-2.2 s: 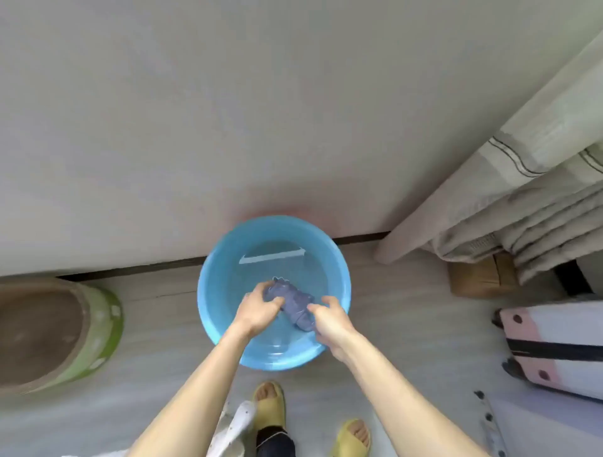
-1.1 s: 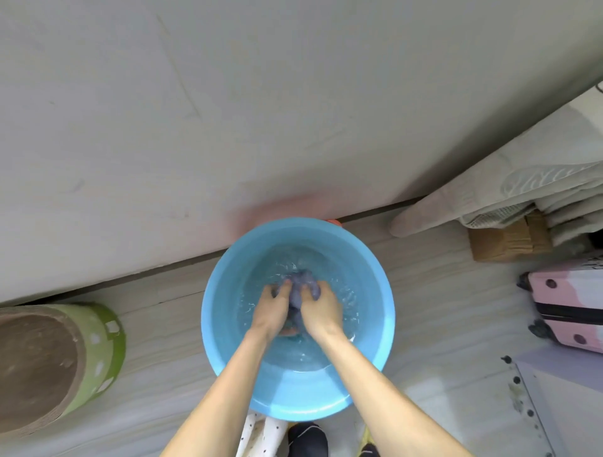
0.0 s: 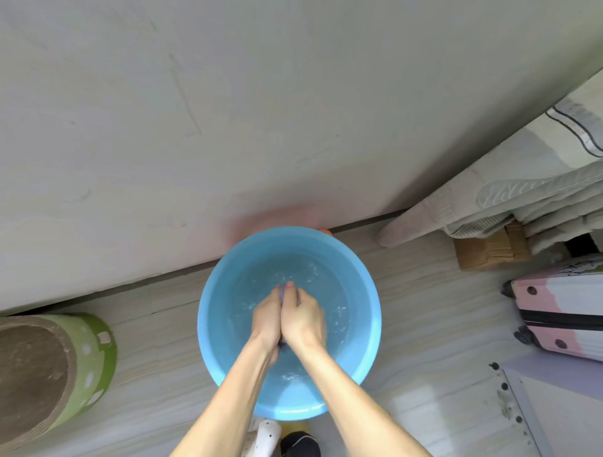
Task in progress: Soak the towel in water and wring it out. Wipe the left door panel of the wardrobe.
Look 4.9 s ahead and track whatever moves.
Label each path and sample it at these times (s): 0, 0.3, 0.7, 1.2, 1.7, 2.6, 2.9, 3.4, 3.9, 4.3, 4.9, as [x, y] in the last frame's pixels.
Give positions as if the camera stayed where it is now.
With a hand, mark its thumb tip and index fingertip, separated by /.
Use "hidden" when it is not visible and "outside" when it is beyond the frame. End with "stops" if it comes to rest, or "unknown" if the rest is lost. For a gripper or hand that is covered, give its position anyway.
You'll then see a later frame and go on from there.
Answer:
small purple towel: [282, 297] [315, 315] [332, 317] [333, 324] [330, 308] [317, 326] [323, 329] [331, 305] [322, 313] [396, 319] hidden
left hand: [286, 287]/[291, 305] [304, 295]/[313, 302] [249, 316]/[255, 307] [229, 340]/[230, 303] [229, 342]/[226, 302] [230, 341]/[226, 303] [230, 341]/[227, 302] [231, 340]/[224, 301] [230, 340]/[222, 300] [305, 319]/[304, 299] unknown
right hand: [291, 282]/[282, 304] [318, 283]/[295, 299] [326, 293]/[328, 307] [324, 311]/[322, 315] [323, 304]/[324, 321] [310, 335]/[303, 321] [310, 315]/[313, 308] [318, 303]/[326, 316] [315, 311]/[324, 327] [379, 290]/[383, 312] unknown

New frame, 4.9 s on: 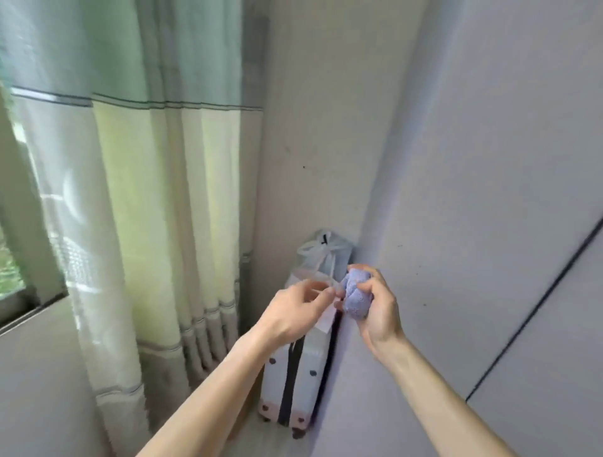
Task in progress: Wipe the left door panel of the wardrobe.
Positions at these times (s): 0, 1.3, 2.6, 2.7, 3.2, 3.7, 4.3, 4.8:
small purple towel: [356, 293] outside [539, 294] [519, 313] [512, 367] [499, 373] [494, 377] [506, 326]
left hand: [335, 286]/[335, 287] outside/[587, 188] [515, 233]/[519, 244] [513, 245]/[513, 256] [502, 324]/[470, 330] [493, 368]/[488, 354] [497, 357]/[490, 360] [475, 312]/[486, 311]
right hand: [360, 288]/[349, 274] outside [581, 256]/[578, 250] [565, 271]/[547, 273] [514, 341]/[514, 323] [514, 373]/[508, 350] [506, 355]/[489, 358] [529, 345]/[530, 335]

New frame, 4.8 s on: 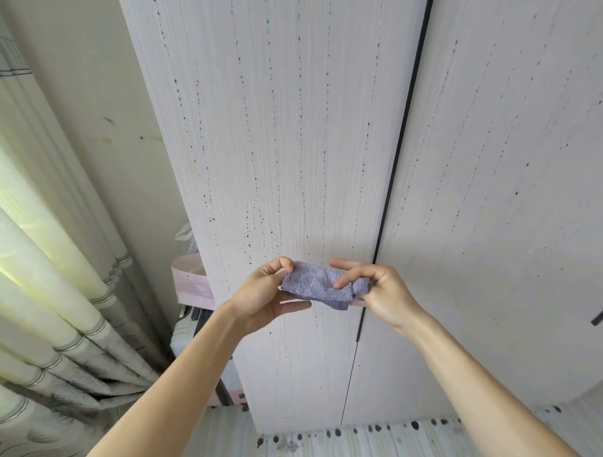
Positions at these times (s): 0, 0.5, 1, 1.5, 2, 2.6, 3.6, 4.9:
small purple towel: [321, 285] [329, 240] outside outside outside outside outside outside
left hand: [295, 276]/[294, 277] [314, 217]/[319, 198] outside outside outside outside outside outside
right hand: [351, 296]/[336, 291] [323, 229]/[334, 214] outside outside outside outside outside outside

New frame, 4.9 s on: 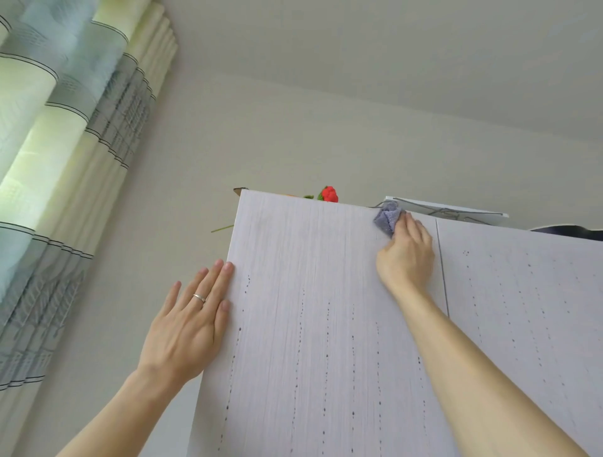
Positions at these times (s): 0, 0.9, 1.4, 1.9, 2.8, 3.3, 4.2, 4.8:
small purple towel: [390, 219] [278, 234] [337, 247] [329, 271] [375, 271] [413, 284] [304, 297] [245, 304]
left hand: [220, 301]/[220, 267] [216, 307]/[220, 269] [215, 307]/[220, 271] [216, 308]/[221, 272] [219, 310]/[221, 276] [221, 313]/[222, 279] [199, 382]/[207, 338] [197, 389]/[201, 351]
right hand: [400, 242]/[405, 217] [294, 243]/[281, 226] [354, 262]/[342, 240] [348, 285]/[333, 263] [389, 286]/[381, 264] [426, 302]/[417, 278] [318, 310]/[310, 286] [261, 317]/[247, 291]

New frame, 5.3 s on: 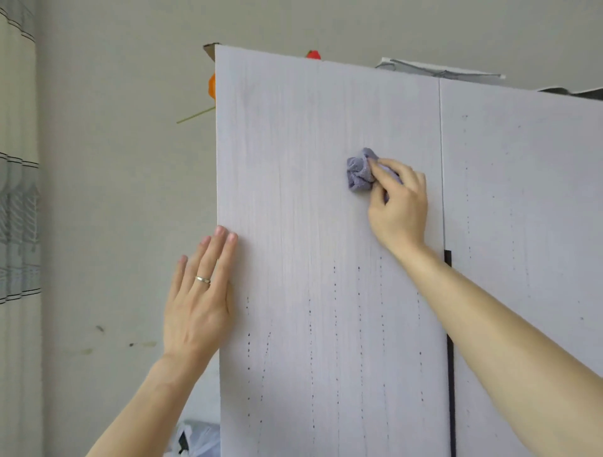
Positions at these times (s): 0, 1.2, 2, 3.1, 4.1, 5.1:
small purple towel: [365, 171] [416, 212] [355, 335] [270, 277] [342, 357] [426, 252]
left hand: [204, 284]/[224, 237] [228, 278]/[229, 240] [223, 323]/[216, 282] [223, 343]/[215, 303] [220, 350]/[214, 316] [344, 318]/[342, 287]
right hand: [382, 184]/[370, 162] [437, 223]/[422, 204] [376, 330]/[355, 315] [293, 285]/[278, 266] [360, 361]/[345, 343] [446, 266]/[434, 250]

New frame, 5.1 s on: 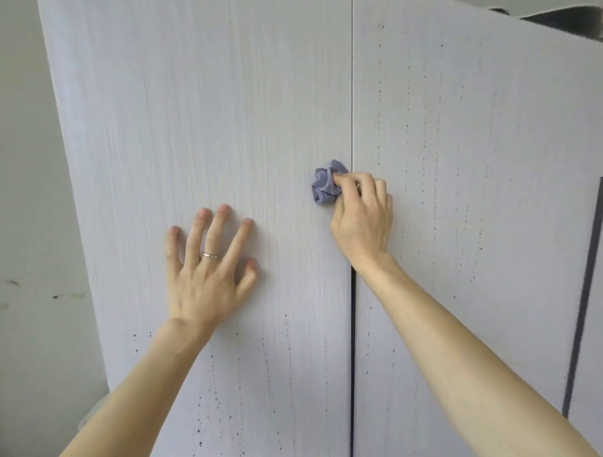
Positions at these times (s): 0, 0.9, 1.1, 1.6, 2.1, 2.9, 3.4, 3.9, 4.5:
small purple towel: [331, 183] [309, 311] [293, 315] [281, 365] [259, 380] [219, 279] [193, 279] [161, 334] [145, 287]
left hand: [240, 251]/[237, 220] [155, 305]/[130, 265] [85, 371]/[70, 345] [104, 391]/[114, 371] [104, 391]/[114, 362] [111, 396]/[103, 355] [113, 394]/[102, 354] [109, 394]/[101, 353] [111, 398]/[100, 354]
right hand: [349, 197]/[339, 180] [329, 314]/[316, 300] [313, 317]/[300, 303] [296, 365]/[284, 354] [275, 384]/[263, 368] [240, 288]/[225, 266] [215, 284]/[192, 266] [184, 330]/[152, 319] [172, 293]/[146, 273]

